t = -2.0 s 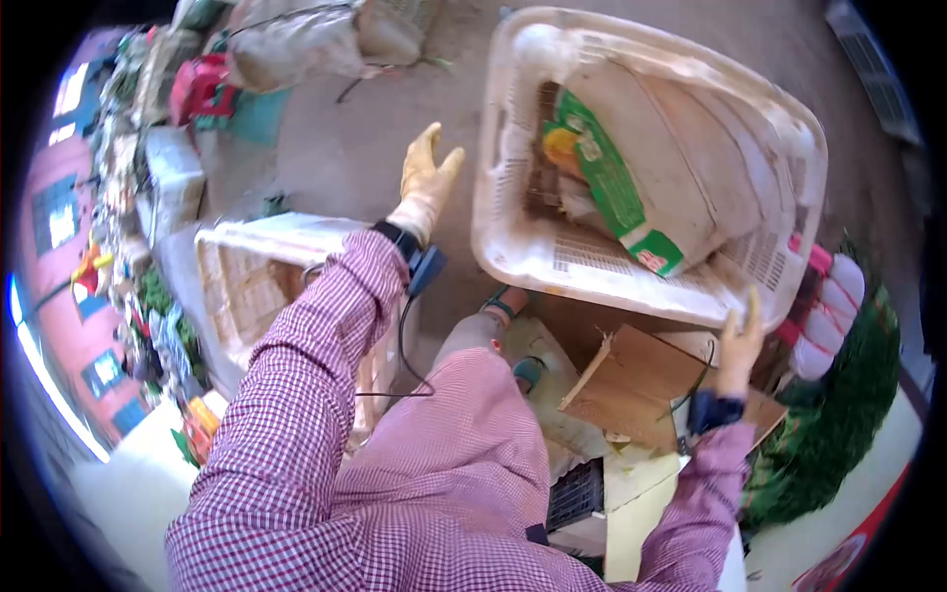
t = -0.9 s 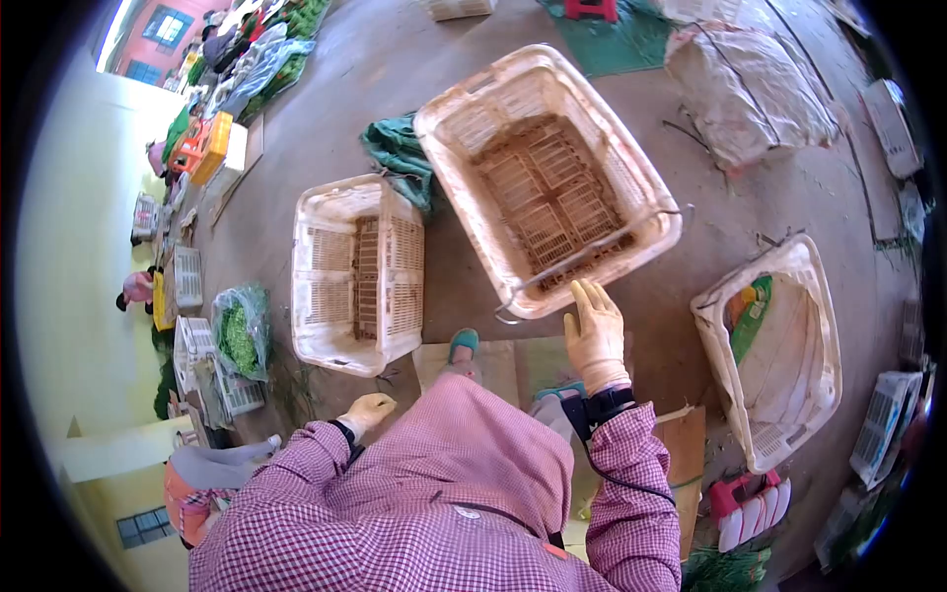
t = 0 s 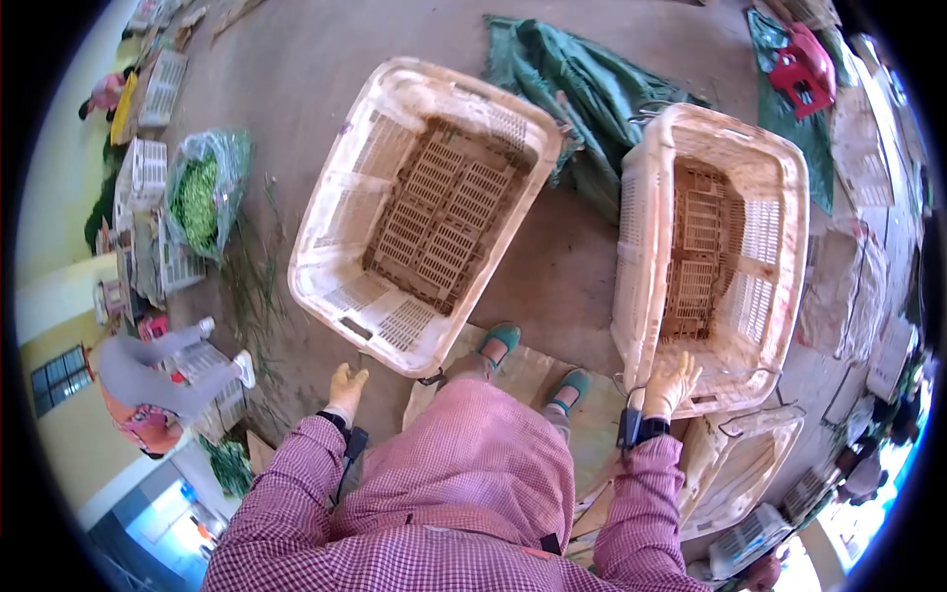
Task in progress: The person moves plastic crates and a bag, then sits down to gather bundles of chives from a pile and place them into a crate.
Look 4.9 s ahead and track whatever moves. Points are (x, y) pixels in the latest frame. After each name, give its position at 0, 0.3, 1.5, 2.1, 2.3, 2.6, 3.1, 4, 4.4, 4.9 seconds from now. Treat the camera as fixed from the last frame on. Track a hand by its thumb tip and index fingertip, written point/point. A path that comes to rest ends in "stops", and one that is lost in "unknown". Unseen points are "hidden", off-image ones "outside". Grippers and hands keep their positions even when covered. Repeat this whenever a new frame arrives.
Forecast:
stained plastic crate with wire handle: (710, 259) (710, 265) (710, 265) (686, 264) (690, 264) (673, 239) (639, 197) (745, 292) (745, 292) hidden
empty plastic crate with red lettering: (425, 215) (432, 224) (365, 260) (423, 343) (424, 353) (367, 361) (339, 437) outside (682, 467) (897, 288)
left hand: (364, 370)/(349, 364) (370, 344)/(373, 351) (219, 278)/(251, 262) (243, 427)/(270, 407) (245, 436)/(277, 422) (226, 442)/(245, 426) (221, 450)/(232, 427) unknown
right hand: (657, 363)/(677, 348) (548, 322)/(558, 299) (560, 326)/(568, 311) (689, 394)/(689, 392) (670, 397)/(672, 392) (581, 342)/(580, 339) (502, 290)/(503, 274) (658, 439)/(641, 426) (795, 462)/(766, 439) (792, 451)/(777, 437)

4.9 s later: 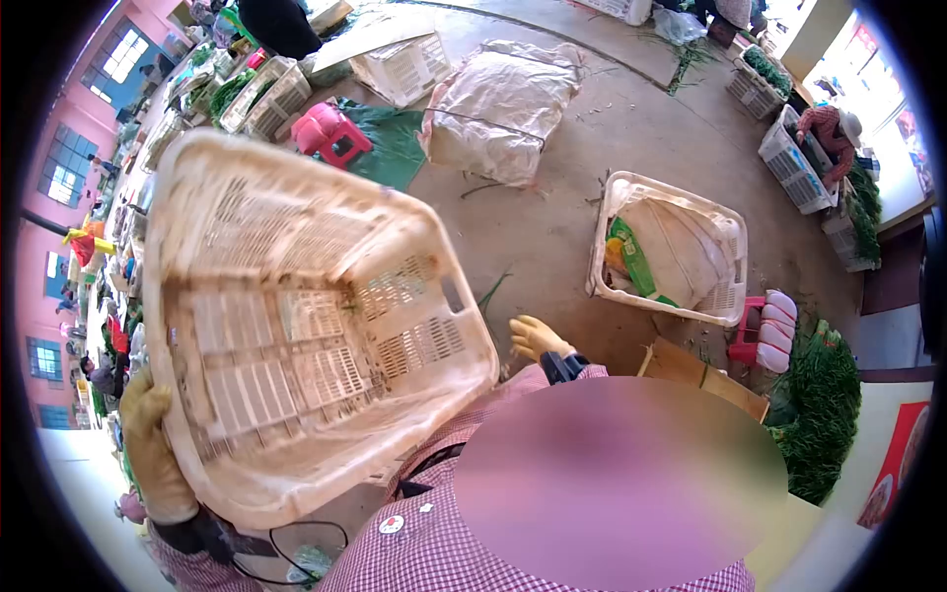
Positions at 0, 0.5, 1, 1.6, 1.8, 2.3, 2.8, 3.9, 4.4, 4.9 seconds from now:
empty plastic crate with red lettering: (311, 329) (403, 202) (500, 102) (605, 64) (645, 62) (689, 84) stops
left hand: (152, 392)/(171, 362) (420, 65)/(361, 97) outside outside outside outside outside outside outside outside
right hand: (513, 322)/(516, 321) (532, 298)/(521, 304) (599, 217)/(590, 221) (661, 201)/(656, 205) (675, 199)/(670, 207) (688, 195)/(682, 208) (699, 174)/(689, 186) (688, 165)/(681, 177) (690, 155)/(685, 165) (696, 167)/(691, 172)

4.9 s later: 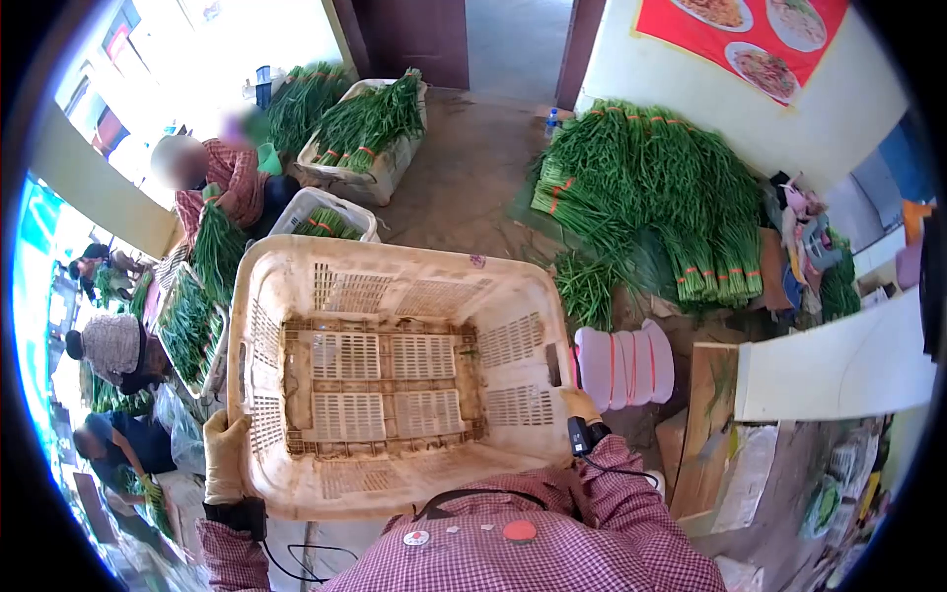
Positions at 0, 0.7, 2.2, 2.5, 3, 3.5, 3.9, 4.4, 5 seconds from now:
white plastic crate lined with cardboard: (619, 360) (619, 360) (619, 360) (619, 360) outside hidden outside outside outside
empty plastic crate with red lettering: (397, 377) (387, 344) (362, 331) stops
left hand: (246, 418)/(248, 418) (231, 357)/(233, 359) (283, 328)/(293, 332) (269, 346)/(278, 351) (276, 418)/(288, 421) (280, 440)/(293, 443) (274, 434)/(284, 438) (256, 368)/(265, 379) (346, 223)/(349, 241)
right hand: (559, 391)/(555, 393) (532, 283)/(533, 296) outside outside outside outside outside outside (452, 487)/(462, 506)

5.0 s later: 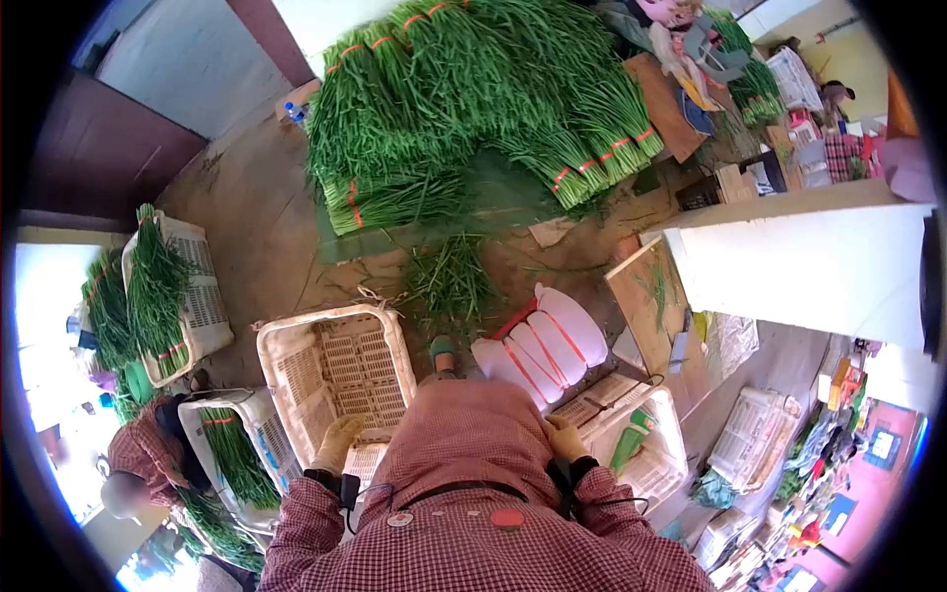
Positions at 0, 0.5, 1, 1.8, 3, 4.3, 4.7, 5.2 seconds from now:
bundle of chives with red tie: (623, 118) (623, 118) (623, 118) (623, 118) (623, 118) (621, 121) (601, 169) (502, 207)
left hand: (361, 424)/(367, 422) (387, 450)/(389, 451) (425, 413)/(422, 417) (425, 279)/(424, 274) (488, 286)/(484, 282) (472, 299)/(468, 298) (494, 283)/(493, 277) (489, 265)/(515, 245)
right hand: (543, 422)/(545, 417) (505, 377)/(517, 361) (566, 315)/(563, 309) (486, 227)/(479, 226) (540, 215)/(537, 198) (635, 151)/(654, 128) (625, 198)/(607, 200) (570, 251)/(527, 269)

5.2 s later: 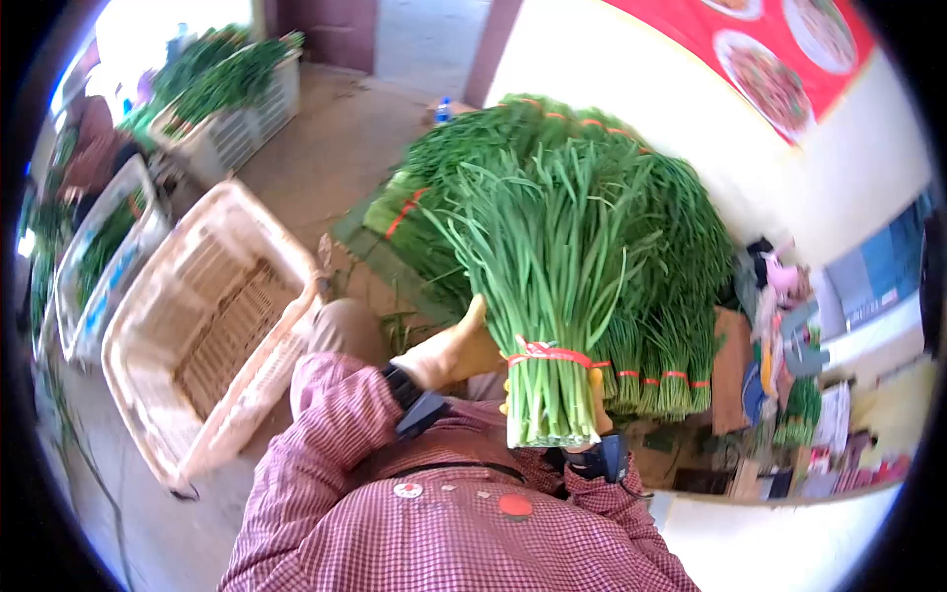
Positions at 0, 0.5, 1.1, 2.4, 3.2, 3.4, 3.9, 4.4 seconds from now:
bundle of chives with red tie: (545, 289) (436, 273) (451, 282) (424, 283) (425, 287) (430, 293) (433, 265) (383, 313)
left hand: (481, 301)/(531, 321) (377, 271)/(428, 269) (401, 272)/(448, 270) (393, 271)/(425, 265) (365, 280)/(430, 272) (370, 279)/(433, 272) (395, 257)/(429, 259) (326, 357)/(341, 323)
right hand: (606, 367)/(520, 362) (525, 352)/(523, 326) (470, 334)/(459, 305) (540, 390)/(553, 390) (506, 342)/(503, 313) (474, 315)/(472, 284) (527, 357)/(522, 347) (447, 354)/(423, 340)

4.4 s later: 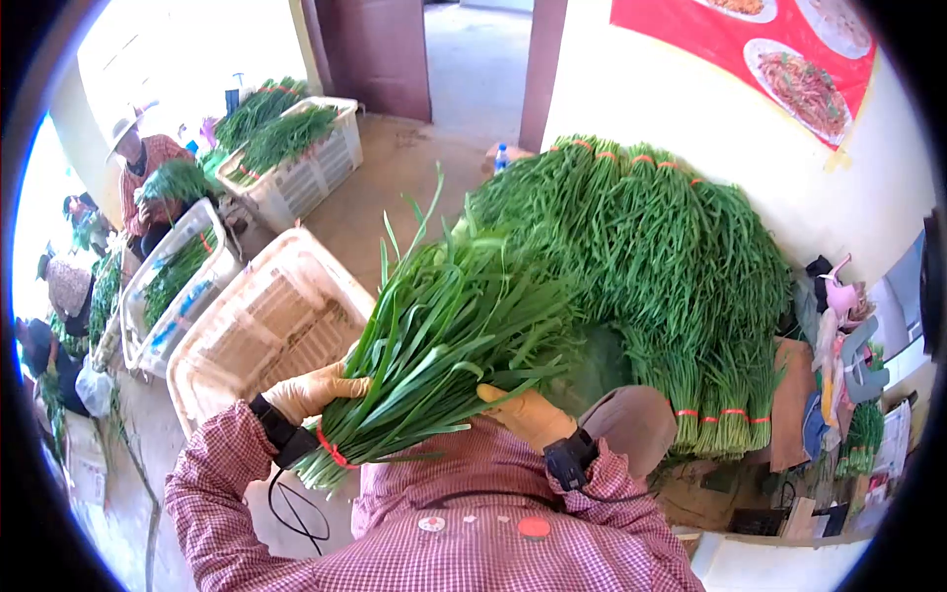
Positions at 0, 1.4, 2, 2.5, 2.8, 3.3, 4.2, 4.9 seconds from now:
bundle of chives with red tie: (436, 352) (414, 398) (427, 363) (417, 384) (404, 386) (406, 383) (388, 393) (399, 394)
left hand: (375, 385)/(394, 358) (373, 444)/(387, 426) (360, 412)/(378, 410) (353, 410)/(367, 394) (353, 409)/(373, 406) (351, 409)/(369, 407) (354, 407)/(375, 404) (353, 403)/(368, 395)
right hand: (488, 389)/(469, 377) (491, 318)/(493, 317) (353, 489)/(336, 469) outside/(283, 584) (457, 328)/(447, 312) (531, 303)/(531, 294) (419, 452)/(404, 418) (445, 455)/(440, 422)

